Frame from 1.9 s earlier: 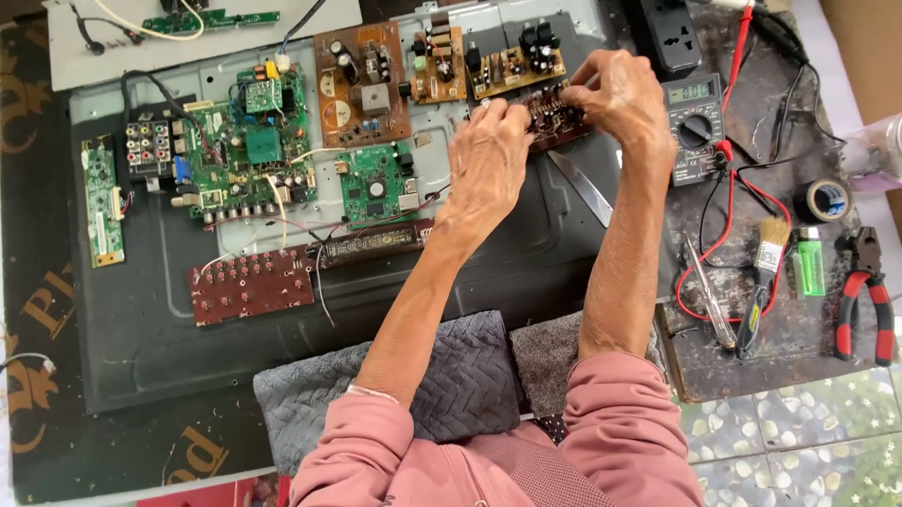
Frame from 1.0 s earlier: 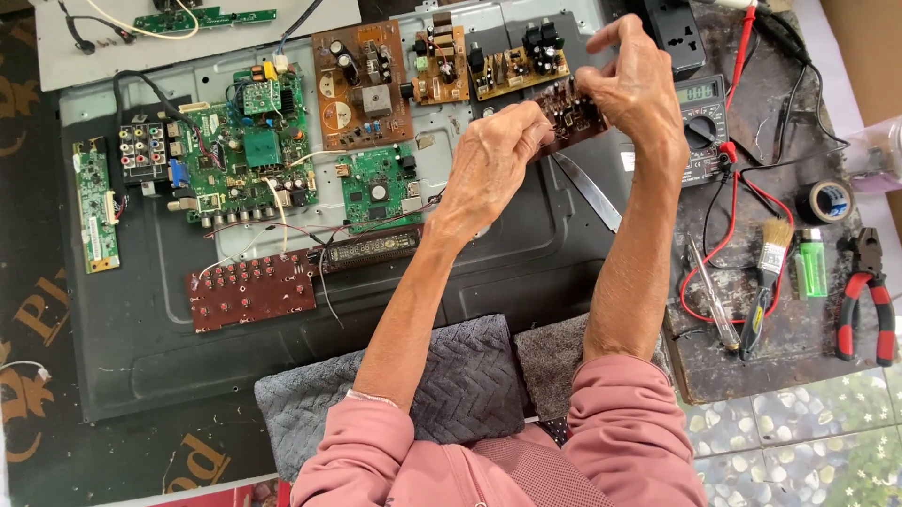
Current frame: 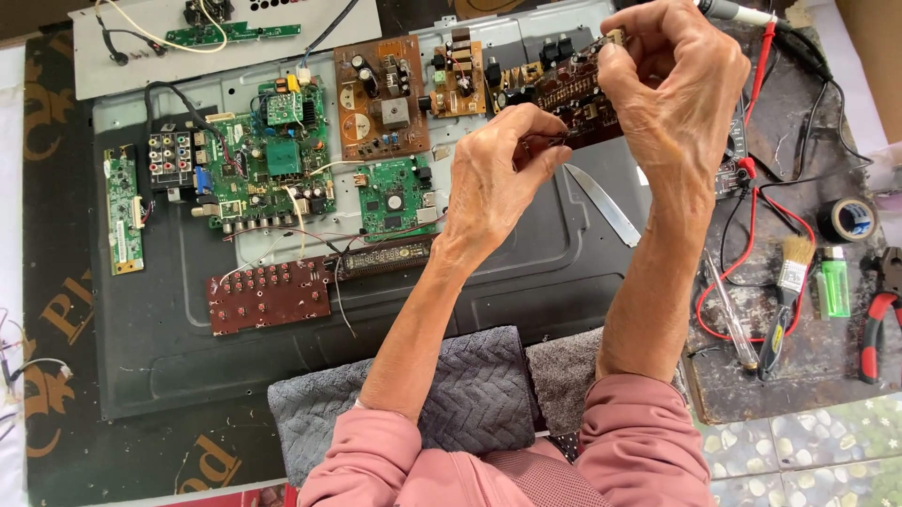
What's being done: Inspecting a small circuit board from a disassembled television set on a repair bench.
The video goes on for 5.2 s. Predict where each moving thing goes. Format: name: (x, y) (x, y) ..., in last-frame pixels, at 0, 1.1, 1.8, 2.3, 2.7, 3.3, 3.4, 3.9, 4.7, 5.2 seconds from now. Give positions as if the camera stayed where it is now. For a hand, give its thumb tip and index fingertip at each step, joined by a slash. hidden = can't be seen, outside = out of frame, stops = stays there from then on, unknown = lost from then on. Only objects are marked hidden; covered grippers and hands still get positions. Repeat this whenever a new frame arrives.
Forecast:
dark brown circuit board with capacitors and green underside: (575, 99) (510, 86) (462, 80) (425, 81) (441, 82) (449, 70) (440, 66) (412, 65) hidden hidden
thin red and black wire: (547, 145) (538, 135) (517, 131) (537, 120) (527, 124) (504, 129) (503, 130) (533, 117) (525, 155) (522, 166)
left hand: (564, 152)/(561, 138) (546, 136)/(552, 127) (538, 125)/(531, 133) (531, 124)/(535, 118) (514, 125)/(525, 131) (502, 129)/(508, 136) (505, 129)/(513, 136) (516, 103)/(525, 110) (529, 118)/(551, 119) (529, 120)/(554, 119)
right hand: (619, 52)/(602, 38) (616, 46)/(597, 27) (623, 37)/(613, 9) (644, 33)/(637, 2) (620, 32)/(609, 15) (621, 26)/(628, 24) (632, 20)/(632, 11) (631, 22)/(637, 22) (617, 27)/(626, 2) (620, 27)/(631, 2)

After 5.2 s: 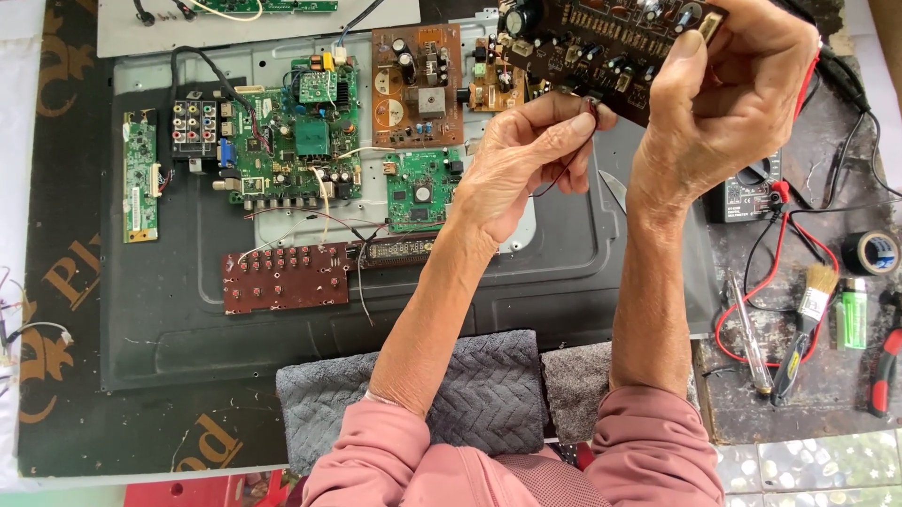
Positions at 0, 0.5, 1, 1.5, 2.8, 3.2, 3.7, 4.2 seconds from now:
dark brown circuit board with capacitors and green underside: (606, 45) (607, 37) (617, 36) (613, 36) (687, 75) (625, 139) (589, 152) (589, 152)
thin red and black wire: (564, 169) (578, 106) (583, 103) (579, 103) (556, 86) (550, 86) (569, 97) (565, 97)
left hand: (587, 122)/(609, 124) (560, 120)/(578, 118) (582, 109)/(586, 114) (577, 109)/(579, 119) (544, 91)/(548, 97) (537, 87)/(545, 96) (557, 102)/(561, 107) (553, 103)/(557, 112)
right hand: (698, 35)/(716, 9) (697, 31)/(712, 5) (699, 32)/(715, 8) (690, 37)/(711, 8) (779, 28)/(797, 67) (678, 102)/(668, 94) (652, 98)/(656, 92) (585, 70)/(583, 64)

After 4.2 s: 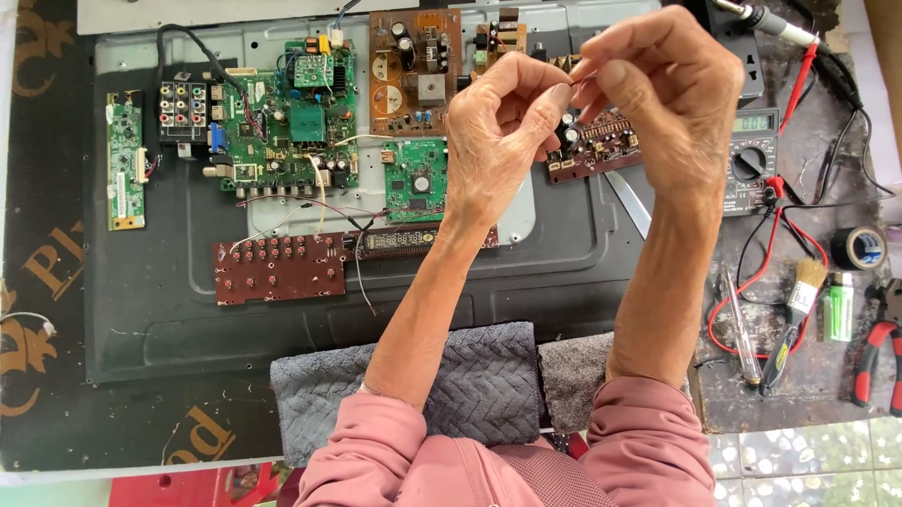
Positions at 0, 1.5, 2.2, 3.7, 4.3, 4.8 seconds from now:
thin red and black wire: (575, 85) (569, 67) (569, 67) (500, 152) (615, 94) (617, 95)
left hand: (563, 91)/(567, 101) (559, 76)/(557, 85) (560, 75)/(565, 70) (484, 50)/(485, 52) (601, 143)/(585, 92) (604, 112)/(604, 112)
right hand: (598, 57)/(594, 51) (589, 63)/(599, 57) (579, 52)/(592, 55) (596, 100)/(594, 105) (626, 64)/(621, 80) (629, 39)/(627, 78)

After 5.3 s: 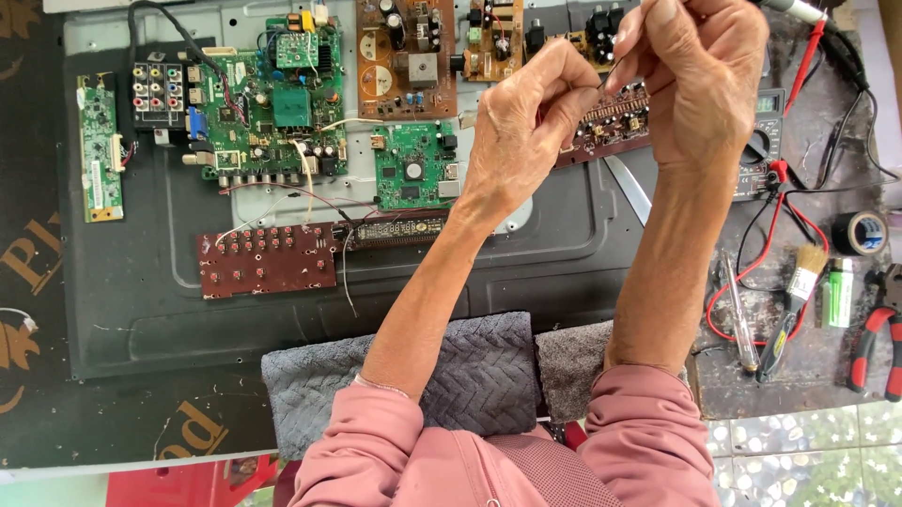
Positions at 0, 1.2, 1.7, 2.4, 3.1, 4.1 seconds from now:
dark brown circuit board with capacitors and green underside: (606, 124) (606, 124) (606, 124) (605, 132) (650, 118) (665, 39)
thin red and black wire: (609, 76) (611, 87) (585, 71) (595, 79) (606, 100) (611, 106)
left hand: (591, 92)/(587, 105) (592, 96)/(593, 107) (576, 74)/(583, 81) (585, 82)/(591, 91) (599, 103)/(597, 116) (602, 115)/(602, 130)
right hand: outside/(635, 37) (639, 62)/(638, 50) (610, 99)/(619, 79) (608, 106)/(613, 97) (662, 81)/(653, 80) outside/(704, 31)

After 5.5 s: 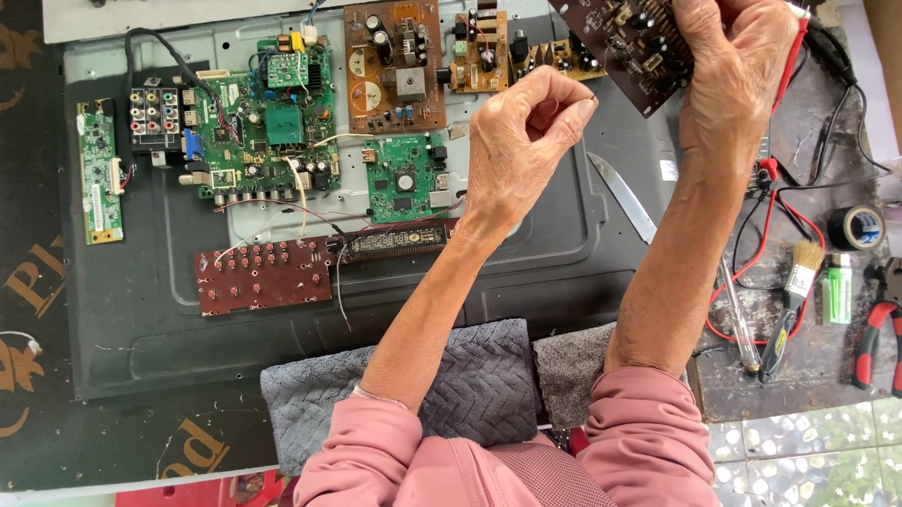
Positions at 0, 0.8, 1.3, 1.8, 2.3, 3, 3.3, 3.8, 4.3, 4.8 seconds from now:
dark brown circuit board with capacitors and green underside: (634, 37) (638, 30) (636, 33) (634, 36) (629, 37) (618, 28) (604, 28) (593, 33) (592, 40) (585, 43)
thin red and black wire: (593, 100) (591, 91) (593, 92) (597, 94) (588, 88) (581, 77) (578, 79) (571, 72) (577, 77) (569, 74)
left hand: (587, 107)/(584, 121) (587, 97)/(586, 106) (587, 99)/(587, 110) (588, 101)/(594, 106) (581, 93)/(582, 103) (573, 82)/(580, 85) (572, 86)/(573, 90) (563, 80)/(571, 72) (568, 84)/(574, 75) (563, 78)/(564, 80)
right hand: outside/(698, 35) outside/(681, 5) outside/(677, 10) outside/(693, 30) outside/(678, 17) outside outside outside outside outside

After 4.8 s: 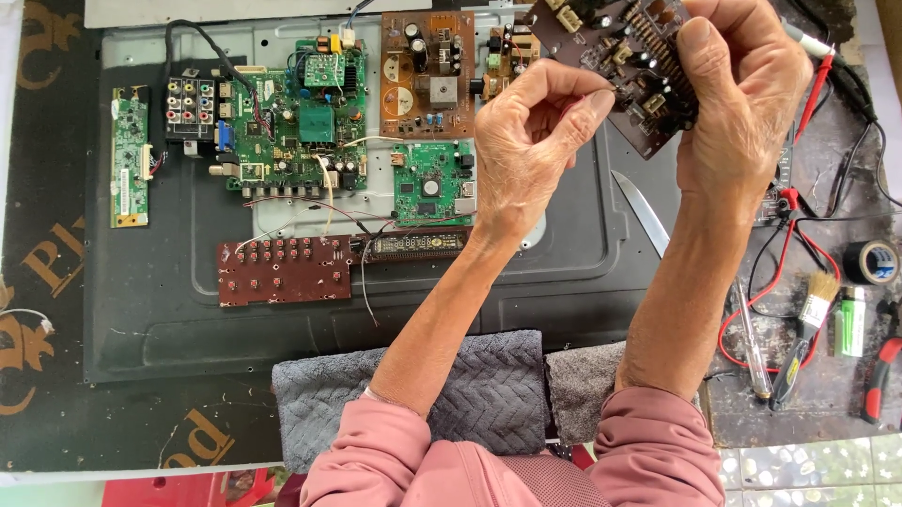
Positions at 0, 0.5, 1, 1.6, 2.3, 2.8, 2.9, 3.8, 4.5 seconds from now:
dark brown circuit board with capacitors and green underside: (627, 65) (627, 63) (635, 58) (625, 58) (618, 58) (631, 59) (631, 60) (625, 51) (676, 75)
thin red and black wire: (612, 93) (597, 92) (596, 97) (599, 103) (580, 111) (555, 127) (552, 127) (548, 169) (589, 148)
left hand: (606, 97)/(605, 99) (598, 95)/(598, 56) (596, 94)/(634, 63) (594, 114)/(627, 95) (605, 92)/(611, 102) (600, 100)/(599, 90) (597, 100)/(596, 85) (583, 98)/(581, 111) (621, 111)/(607, 126)
right hand: (694, 23)/(681, 26) (695, 21)/(687, 28) (711, 17)/(705, 40) (690, 23)/(682, 33) (694, 25)/(685, 35) (713, 18)/(702, 33) (717, 15)/(704, 38) (705, 26)/(702, 18) (718, 26)/(718, 42)

